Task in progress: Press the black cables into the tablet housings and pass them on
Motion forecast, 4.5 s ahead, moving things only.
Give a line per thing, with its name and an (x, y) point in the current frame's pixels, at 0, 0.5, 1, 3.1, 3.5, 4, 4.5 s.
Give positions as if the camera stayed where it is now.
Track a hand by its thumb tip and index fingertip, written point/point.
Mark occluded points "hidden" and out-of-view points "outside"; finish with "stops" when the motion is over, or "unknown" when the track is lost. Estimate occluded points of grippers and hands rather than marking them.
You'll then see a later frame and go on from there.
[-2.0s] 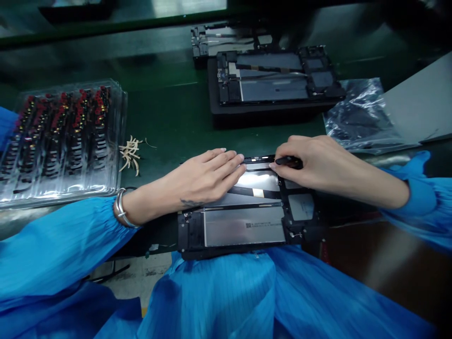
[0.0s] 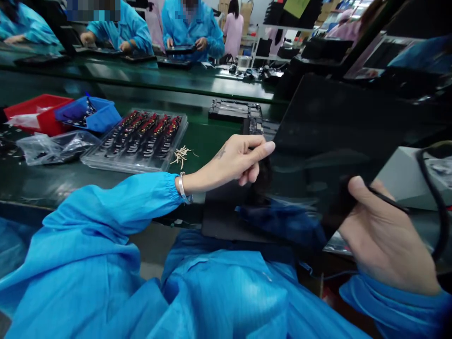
black tablet housing with silver interior: (328, 160) (296, 181) (269, 166) hidden hidden hidden hidden
black tweezers: (387, 200) (353, 193) (334, 185) (402, 203) (389, 200) (390, 198) (391, 196)
left hand: (289, 144)/(258, 161) (267, 151)/(251, 163) unknown
right hand: (346, 175)/(350, 173) (325, 178)/(315, 172) (298, 199)/(299, 169) (376, 194)/(372, 195) (369, 194)/(364, 194) (372, 191)/(367, 192) (372, 188)/(367, 188)

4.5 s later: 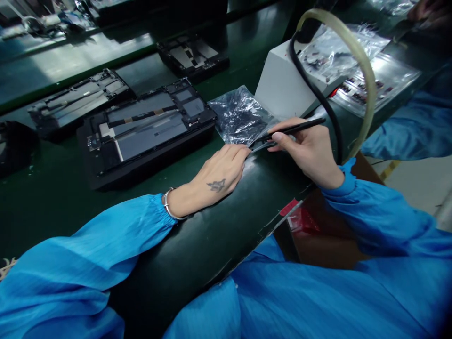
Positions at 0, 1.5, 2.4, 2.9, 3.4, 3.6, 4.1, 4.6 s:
black tweezers: (288, 132) outside (332, 176) (335, 171) (193, 187) (128, 194) (132, 197) (130, 197)
black tablet housing with silver interior: (79, 101) (79, 101) (140, 65) outside (125, 317) (131, 305) (120, 308) (118, 309)
black foam tray: hidden hidden (158, 84) (69, 60) (175, 334) (175, 329) stops
left hand: (245, 165)/(250, 155) outside (148, 73)/(145, 77) outside/(56, 5) (123, 229)/(140, 214) (129, 228)/(141, 216) (133, 229)/(141, 220) (134, 229)/(142, 218)
right hand: (270, 134)/(268, 133) outside (311, 175)/(308, 168) (330, 166)/(313, 161) unknown

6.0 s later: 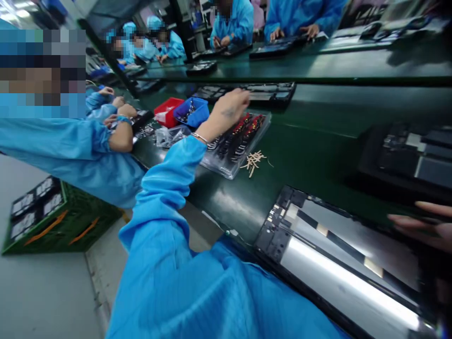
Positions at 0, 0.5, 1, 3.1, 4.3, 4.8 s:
black tweezers: hidden hidden (396, 221) (428, 207) outside outside
left hand: (246, 110)/(252, 113) (252, 129)/(253, 126) (268, 123)/(273, 124) (368, 199)/(341, 210) (379, 219)/(369, 206) (226, 233)/(230, 233)

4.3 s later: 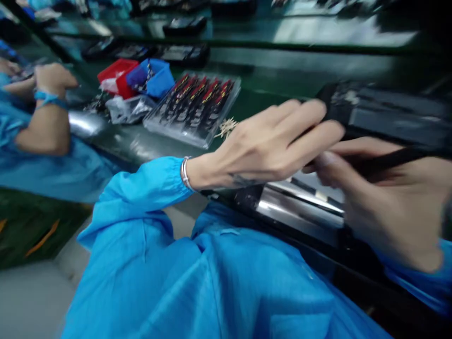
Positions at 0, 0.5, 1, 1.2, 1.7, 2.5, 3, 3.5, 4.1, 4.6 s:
black tweezers: (381, 162) (381, 165) (380, 167) (429, 158) (377, 159) (381, 181) (380, 179) (381, 177) (380, 180) (371, 179)
black flex cable: hidden hidden (296, 171) (344, 149) (327, 134) (328, 171) (329, 173) stops
left hand: (326, 133)/(319, 136) (205, 199)/(209, 198) (250, 191)/(251, 181) (340, 161)/(297, 162) (360, 123)/(337, 137) (306, 160)/(304, 163) (301, 171)/(303, 170) (297, 169)/(299, 171) (299, 167)/(315, 167) (301, 168)/(317, 169)

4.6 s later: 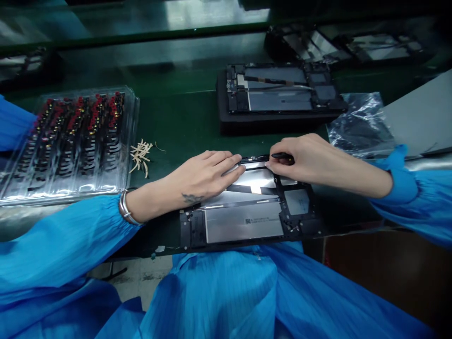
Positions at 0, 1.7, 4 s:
right hand: (268, 162)/(280, 168) outside (425, 185)/(377, 118)

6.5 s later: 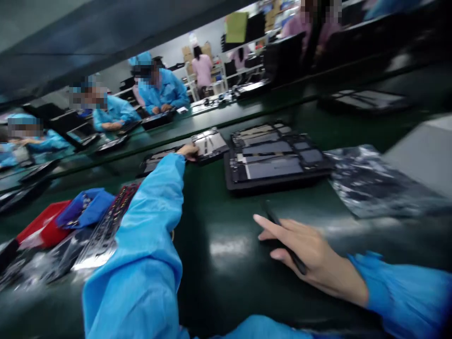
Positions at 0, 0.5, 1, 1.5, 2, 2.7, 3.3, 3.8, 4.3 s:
black tweezers: (286, 240) outside outside outside hidden hidden hidden (284, 202) (286, 205)
black tablet housing with silver interior: (206, 145) (227, 184) (274, 275) (273, 277) (281, 280) (281, 280) (281, 280) (282, 274) (276, 273)
right hand: (273, 250)/(255, 219) outside outside/(447, 206) (433, 204)/(426, 201) outside unknown

